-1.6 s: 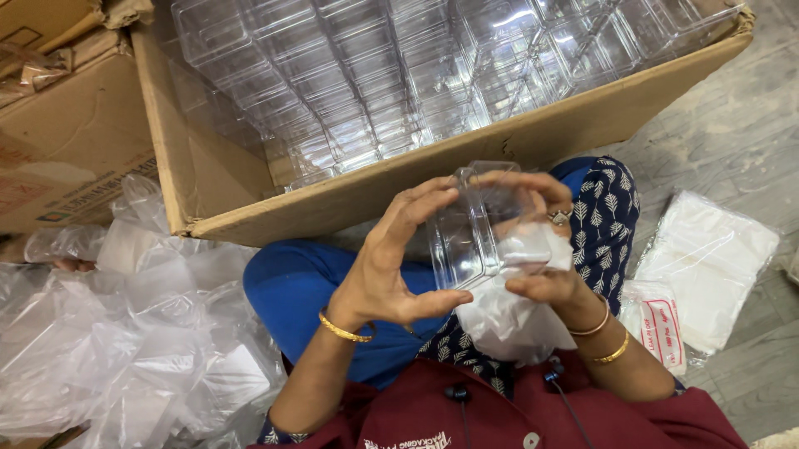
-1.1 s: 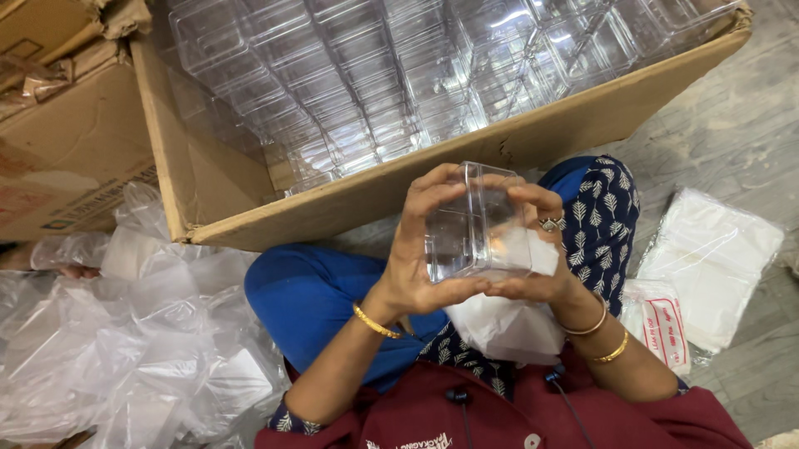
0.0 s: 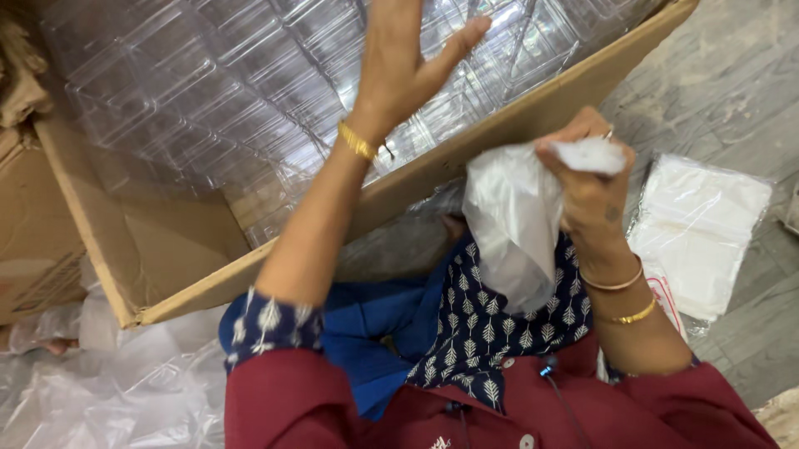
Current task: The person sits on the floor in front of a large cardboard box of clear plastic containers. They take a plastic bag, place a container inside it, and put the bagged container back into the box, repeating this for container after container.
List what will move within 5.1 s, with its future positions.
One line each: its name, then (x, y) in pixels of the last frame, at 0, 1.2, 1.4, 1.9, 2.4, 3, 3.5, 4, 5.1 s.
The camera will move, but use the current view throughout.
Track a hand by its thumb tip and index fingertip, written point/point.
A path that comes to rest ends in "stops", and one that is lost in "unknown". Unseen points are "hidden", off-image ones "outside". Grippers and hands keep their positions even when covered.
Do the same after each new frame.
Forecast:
bunch of thin plastic bags: (518, 218) (504, 216) (504, 214) (547, 201) (540, 117) (578, 221) (579, 307) (510, 263) (532, 336)
clear plastic container: (449, 22) hidden hidden hidden hidden (549, 72) (558, 337) (486, 371) hidden
thin plastic bag: hidden (483, 232) (480, 237) (499, 204) (449, 75) (561, 211) (551, 324) (480, 351) hidden
left hand: (491, 36)/outside (492, 179)/(479, 158) (485, 186)/(484, 183) (422, 146)/(412, 105) (385, 17)/(373, 22) (465, 176)/(461, 168) (495, 250)/(524, 245) (449, 320)/(459, 310) outside
right hand: (533, 147)/(545, 149) (530, 143)/(560, 122) (535, 134)/(532, 141) (550, 127)/(583, 132) outside (622, 40)/(606, 58) (530, 172)/(535, 185) (429, 252)/(428, 245) (508, 283)/(493, 274)

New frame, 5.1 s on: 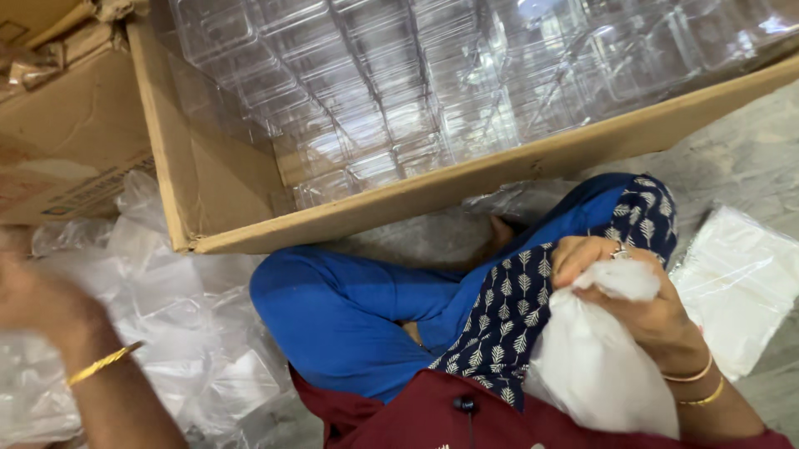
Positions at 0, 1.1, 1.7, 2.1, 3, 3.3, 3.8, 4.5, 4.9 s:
bunch of thin plastic bags: (599, 355) (631, 285) (629, 221) (600, 209) (572, 229) (577, 159) (576, 158) (657, 363) (637, 349)
clear plastic container: hidden (346, 142) (428, 49) hidden hidden hidden (475, 89) (728, 287) (624, 356)
thin plastic bag: hidden hidden hidden (570, 212) (526, 184) (482, 92) (472, 93) (722, 279) (623, 342)
left hand: (44, 212)/(41, 206) (338, 111)/(331, 120) (459, 50)/(421, 39) (556, 164)/(550, 147) (454, 135)/(446, 136) (430, 54)/(419, 47) (416, 62)/(419, 63) (586, 235)/(586, 234) (596, 297)/(610, 297)
right hand: (583, 299)/(565, 286) (649, 232)/(624, 211) (647, 180)/(646, 166) (593, 150)/(604, 151) (589, 129)/(593, 136) (511, 62)/(527, 66) (503, 80)/(496, 63) (723, 274)/(728, 243) (629, 258)/(627, 242)

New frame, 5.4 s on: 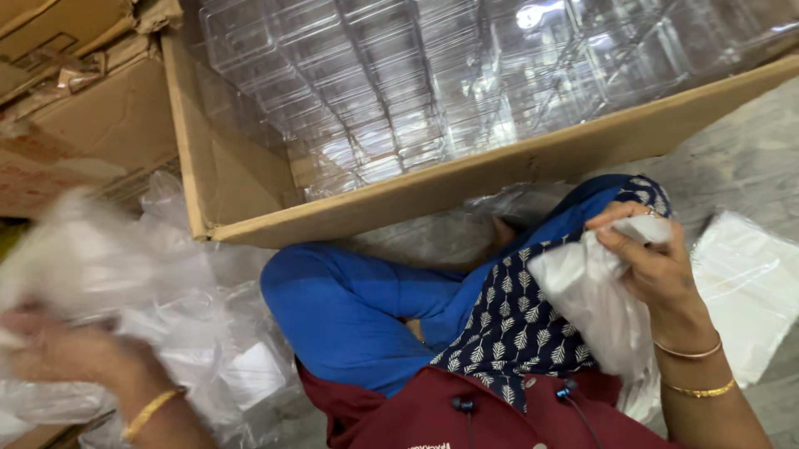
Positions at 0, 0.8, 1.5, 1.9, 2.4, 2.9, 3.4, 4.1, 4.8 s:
bunch of thin plastic bags: (599, 299) (572, 271) (569, 289) (560, 281) (567, 257) (529, 227) (516, 220) (558, 158) (579, 175)
clear plastic container: hidden (335, 190) (336, 215) (331, 172) (444, 68) hidden hidden hidden (537, 58)
thin plastic bag: hidden hidden hidden hidden hidden (522, 237) (507, 238) (482, 140) (555, 134)
left hand: (8, 335)/(2, 306) (294, 154)/(294, 144) (323, 214)/(314, 199) (325, 164)/(313, 151) (431, 46)/(419, 52) (525, 154)/(525, 149) (505, 165)/(497, 176) (432, 73)/(419, 63) (478, 115)/(474, 109)
right hand: (602, 233)/(596, 225) (561, 231)/(556, 221) (534, 240)/(538, 245) (533, 232)/(537, 232) (584, 193)/(594, 191) (551, 151)/(557, 165) (551, 146)/(543, 155) (516, 66)/(524, 86) (638, 127)/(637, 92)

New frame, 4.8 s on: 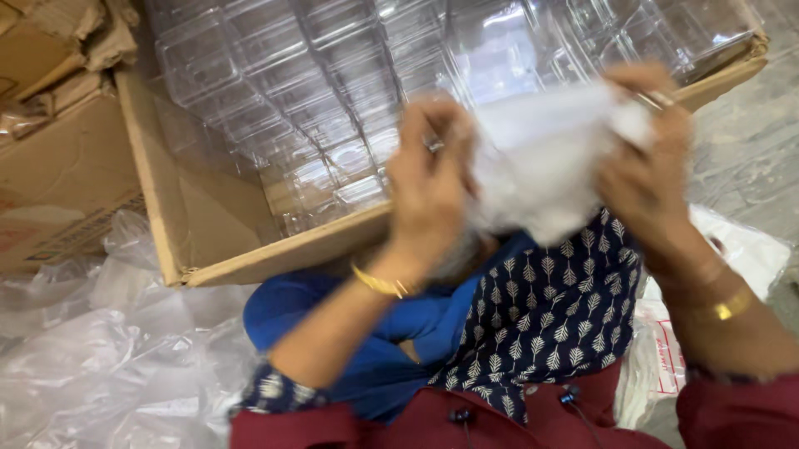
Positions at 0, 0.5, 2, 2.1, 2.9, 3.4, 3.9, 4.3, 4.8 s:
bunch of thin plastic bags: (562, 187) (622, 299) (532, 272) (529, 278) (518, 292) (522, 295) (531, 353) (528, 368) (534, 363)
clear plastic container: (512, 75) (647, 240) hidden hidden hidden hidden hidden hidden hidden
thin plastic bag: (537, 150) (634, 247) hidden hidden hidden hidden hidden hidden hidden
clear plastic container: hidden hidden hidden hidden (290, 242) (309, 138) (536, 283) (526, 316) (536, 317)
left hand: (460, 135)/(455, 129) (568, 202)/(567, 196) unknown
right hand: (614, 138)/(611, 105) (642, 243)/(646, 221) (524, 211)/(527, 213) (511, 216)/(512, 217) (485, 254)/(489, 251) (487, 257)/(494, 246) (510, 316)/(547, 213) (493, 327)/(543, 230) (511, 345)/(543, 234)

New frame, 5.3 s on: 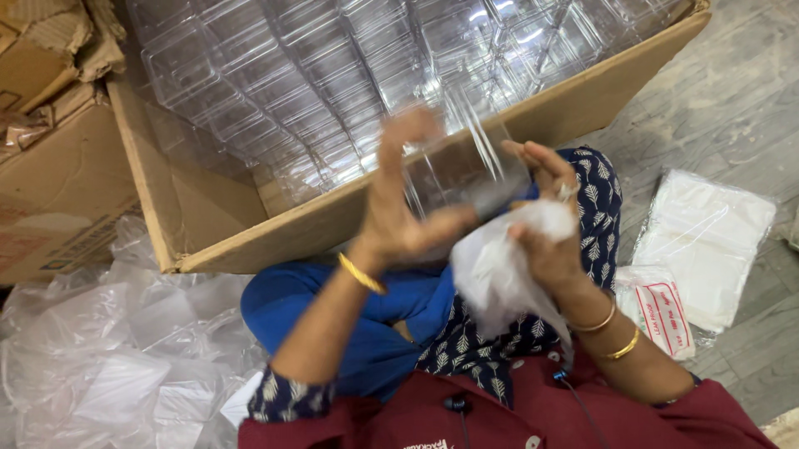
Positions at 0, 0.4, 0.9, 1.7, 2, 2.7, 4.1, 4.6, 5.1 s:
bunch of thin plastic bags: (502, 272) (546, 222) (559, 181) (571, 233) (553, 144) (596, 186) (579, 220) (566, 216) (583, 241)
clear plastic container: (456, 162) outside outside outside outside (528, 34) (372, 256) (36, 348) hidden
thin plastic bag: hidden hidden (536, 167) (516, 193) (498, 72) (577, 104) (396, 226) (34, 353) hidden
left hand: (465, 213)/(427, 123) (472, 46)/outside (529, 155)/(528, 135) (437, 150)/(436, 123) (424, 34)/(411, 18) (501, 95)/(500, 100) (335, 212)/(354, 198) outside (273, 142)/(273, 136)
right hand: (509, 229)/(529, 164) (568, 158)/(558, 158) (549, 131)/(566, 131) (559, 142)/(575, 150) (535, 21)/(548, 18) (602, 53)/(598, 48) (566, 158)/(568, 176) (559, 141)/(555, 147) (583, 187)/(571, 183)

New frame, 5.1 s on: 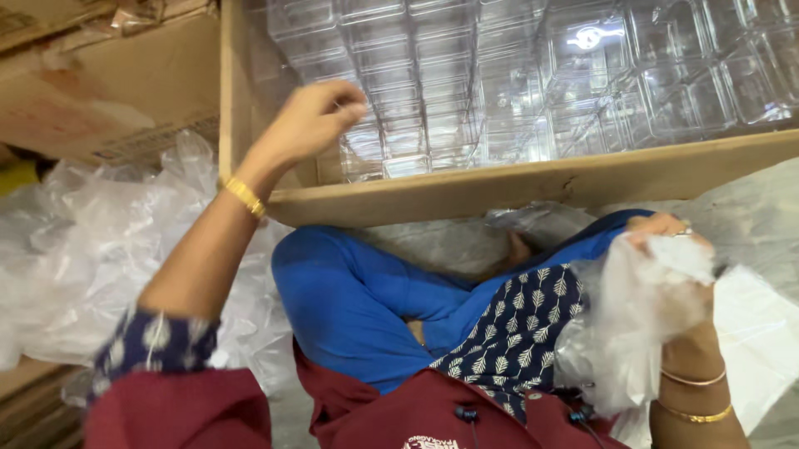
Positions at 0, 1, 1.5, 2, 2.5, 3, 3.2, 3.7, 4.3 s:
bunch of thin plastic bags: (637, 318) (567, 323) (561, 329) (559, 329) (553, 320) stops
clear plastic container: hidden (353, 224) (352, 221) (347, 222) (407, 123) (427, 100) hidden hidden hidden
clear plastic container: hidden (407, 184) (407, 184) (407, 184) (407, 184) (407, 184) (407, 184) (407, 183) (449, 107)
left hand: (354, 114)/(353, 107) (353, 211)/(347, 216) (351, 210)/(352, 219) (348, 214)/(340, 222) (394, 100)/(389, 110) (425, 80)/(414, 99) (358, 176)/(352, 186) (386, 187)/(381, 198) (395, 124)/(391, 112)
right hand: (657, 266)/(643, 256) (539, 277)/(547, 277) (533, 280)/(541, 281) (529, 280)/(536, 284) (517, 264)/(518, 268) (515, 258)/(521, 268) (513, 263)/(518, 272) (515, 271)/(518, 277) (512, 263)/(515, 271)

